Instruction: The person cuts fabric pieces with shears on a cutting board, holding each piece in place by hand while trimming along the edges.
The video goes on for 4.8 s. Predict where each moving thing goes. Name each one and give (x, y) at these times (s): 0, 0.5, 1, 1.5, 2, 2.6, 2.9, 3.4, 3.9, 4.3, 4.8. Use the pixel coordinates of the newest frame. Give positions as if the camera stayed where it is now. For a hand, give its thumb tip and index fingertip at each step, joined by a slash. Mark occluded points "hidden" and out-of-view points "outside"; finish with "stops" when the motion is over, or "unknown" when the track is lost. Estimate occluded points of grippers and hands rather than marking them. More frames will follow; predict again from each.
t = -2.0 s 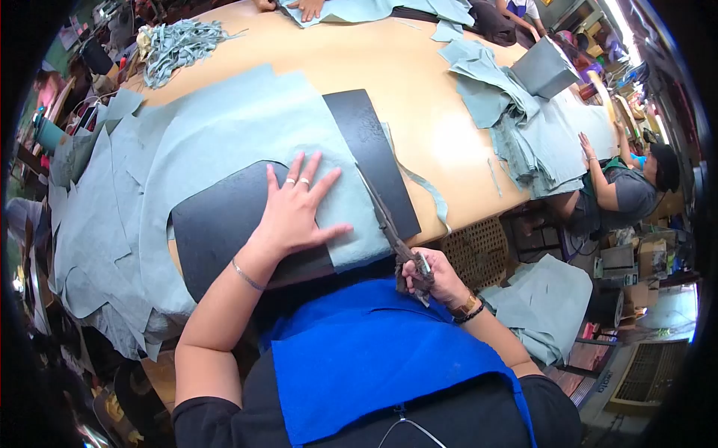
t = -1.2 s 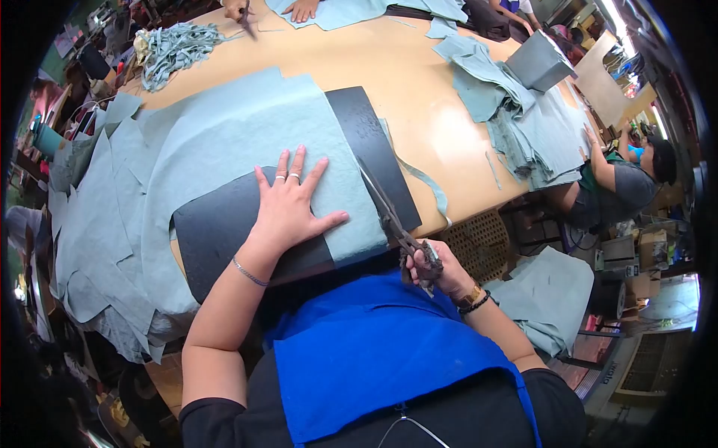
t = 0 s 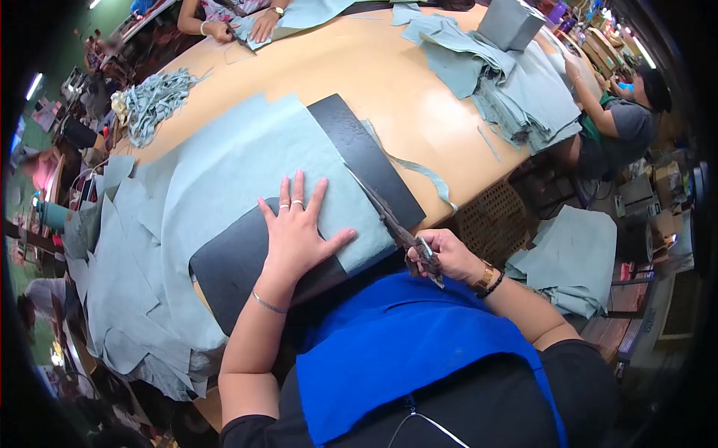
large metal shears with wrapped handles: (398, 228) (400, 225) (408, 231) (405, 226) (403, 220) (405, 223) (406, 227) (405, 224) (405, 220) stops
pale blue-green fabric panel: (252, 164) (259, 163) (263, 164) (266, 165) (271, 173) (274, 181) (276, 185) hidden hidden hidden hidden
right hand: (409, 253)/(412, 260) (400, 245)/(403, 254) (402, 245)/(406, 255) (398, 241)/(399, 249) (397, 238)/(396, 246) (398, 236)/(394, 243) (401, 243)/(399, 252) (401, 242)/(398, 249) (401, 234)/(400, 247) (401, 231)/(397, 240) (403, 232)/(395, 235)

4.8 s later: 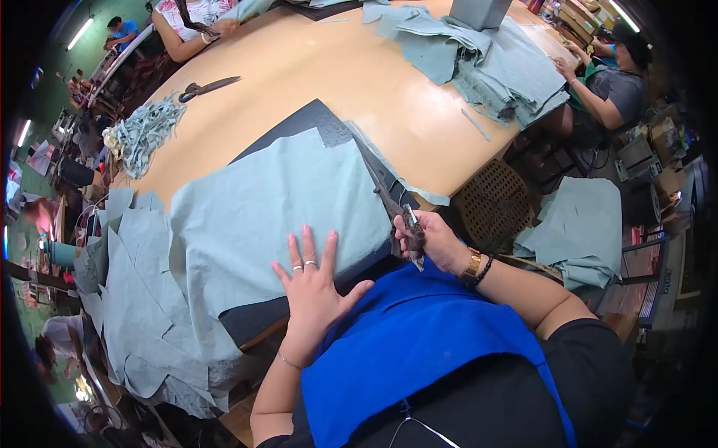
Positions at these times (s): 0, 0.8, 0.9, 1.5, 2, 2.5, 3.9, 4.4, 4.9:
large metal shears with wrapped handles: (392, 206) (392, 206) (384, 208) (429, 120) (455, 104) (455, 104) (455, 104) (442, 96) (434, 100)
pale blue-green fabric panel: hidden (275, 226) (258, 236) (130, 281) stops
pale blue-green fabric panel with two straps: hidden hidden hidden hidden (595, 219) (595, 219) (356, 154) (235, 177) (297, 196)
narrow fabric offcut strip: (412, 188) (412, 188) (412, 188) (412, 188) (430, 198) hidden hidden hidden hidden
right hand: (397, 224)/(390, 229) (408, 226)/(402, 228) (414, 219)/(411, 230) (443, 137)/(450, 132) (372, 176)/(372, 136) (529, 228)/(534, 208) (394, 244)/(348, 243) (448, 125)/(450, 115) (456, 119)/(457, 110)

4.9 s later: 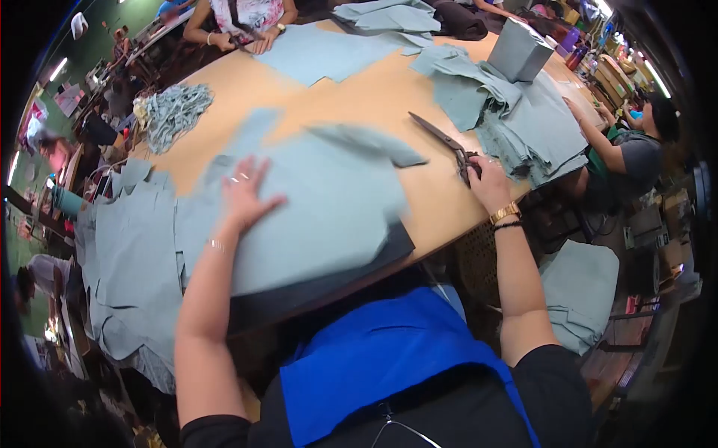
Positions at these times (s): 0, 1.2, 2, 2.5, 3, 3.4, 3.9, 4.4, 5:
large metal shears with wrapped handles: (453, 147) (456, 150) (456, 150) (455, 152) (438, 198) (414, 232) (407, 229) (403, 235) (406, 240)
pale blue-green fabric panel with two straps: (303, 213) hidden (288, 202) (273, 207) (254, 212) (246, 212) (251, 218) (251, 226) (251, 236)
right hand: (470, 169)/(473, 161) (534, 130)/(530, 143) (457, 182)/(460, 165) (466, 177)/(472, 168) (444, 211)/(442, 219) (439, 244)/(433, 264) (437, 232)/(422, 260) (415, 241)/(412, 261) (417, 251)/(416, 265)

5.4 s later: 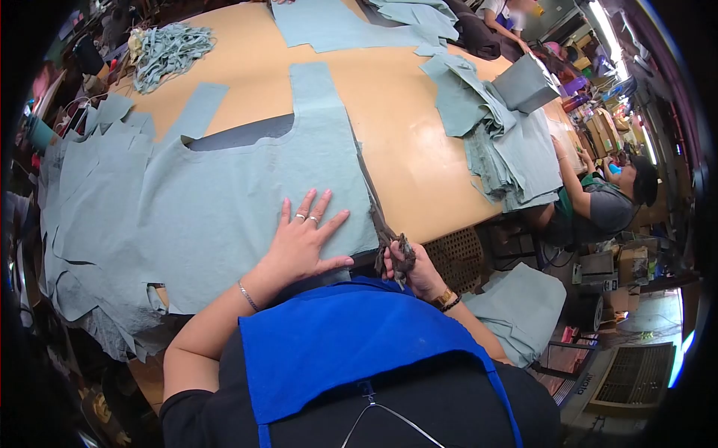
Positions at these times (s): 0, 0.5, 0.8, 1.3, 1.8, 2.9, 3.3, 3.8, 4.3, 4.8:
pale blue-green fabric panel with two straps: (256, 215) (252, 221) (250, 224) (247, 230) hidden (234, 233) (249, 245) (269, 259) (268, 263) (267, 268)
right hand: (392, 243)/(387, 254) (389, 236)/(383, 251) (387, 242)/(382, 252) (384, 241)/(377, 248) (385, 237)/(379, 257) (378, 253)/(371, 258) (378, 240)/(373, 251) (379, 240)/(373, 251) (379, 246)/(371, 250) (377, 239)/(373, 253)

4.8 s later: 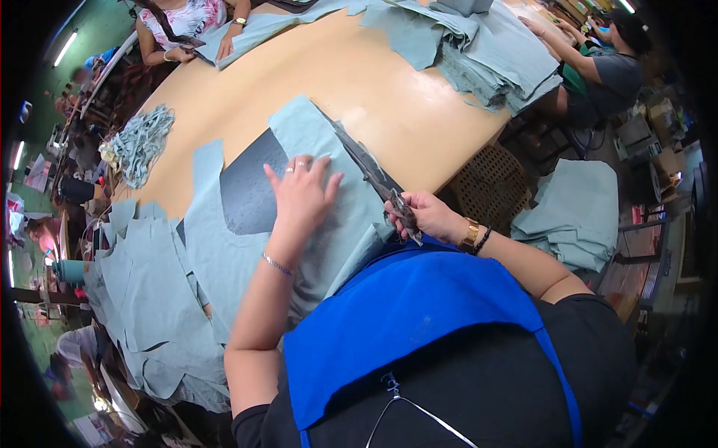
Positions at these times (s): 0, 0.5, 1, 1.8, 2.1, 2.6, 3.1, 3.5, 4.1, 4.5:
large metal shears with wrapped handles: (383, 190) (375, 180) (376, 178) (370, 174) (370, 171) (370, 175) (365, 172) (360, 163) (397, 176) (396, 174)
left hand: (340, 181)/(321, 156) (345, 174)/(313, 139) (349, 182)/(316, 145) (349, 182)/(319, 148) (337, 161)/(312, 131) (339, 167)/(311, 138) unknown
right hand: (387, 202)/(391, 216) (377, 193)/(381, 208) (381, 193)/(377, 204) (373, 186)/(379, 204) (374, 183)/(379, 201) (370, 188)/(379, 204) (366, 184)/(375, 201) (360, 172)/(370, 190) (419, 177)/(428, 195) (419, 179)/(425, 190)

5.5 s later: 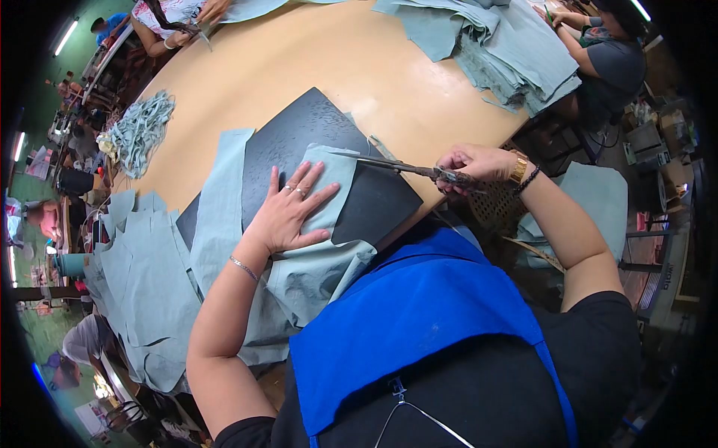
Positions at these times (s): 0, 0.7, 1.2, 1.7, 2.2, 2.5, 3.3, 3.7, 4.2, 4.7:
large metal shears with wrapped handles: (415, 169) (406, 167) (390, 164) (383, 160) (381, 158) (386, 144) (421, 112) stops
pale blue-green fabric panel with two straps: hidden (292, 285) hidden hidden hidden (291, 287) (296, 274) (277, 255) (268, 224) (242, 161)
right hand: (441, 184)/(449, 189) (433, 181)/(437, 188) (420, 179)/(424, 183) (407, 173)/(406, 179) (403, 171)/(408, 177) (414, 161)/(416, 166) (616, 423)/(624, 428) unknown

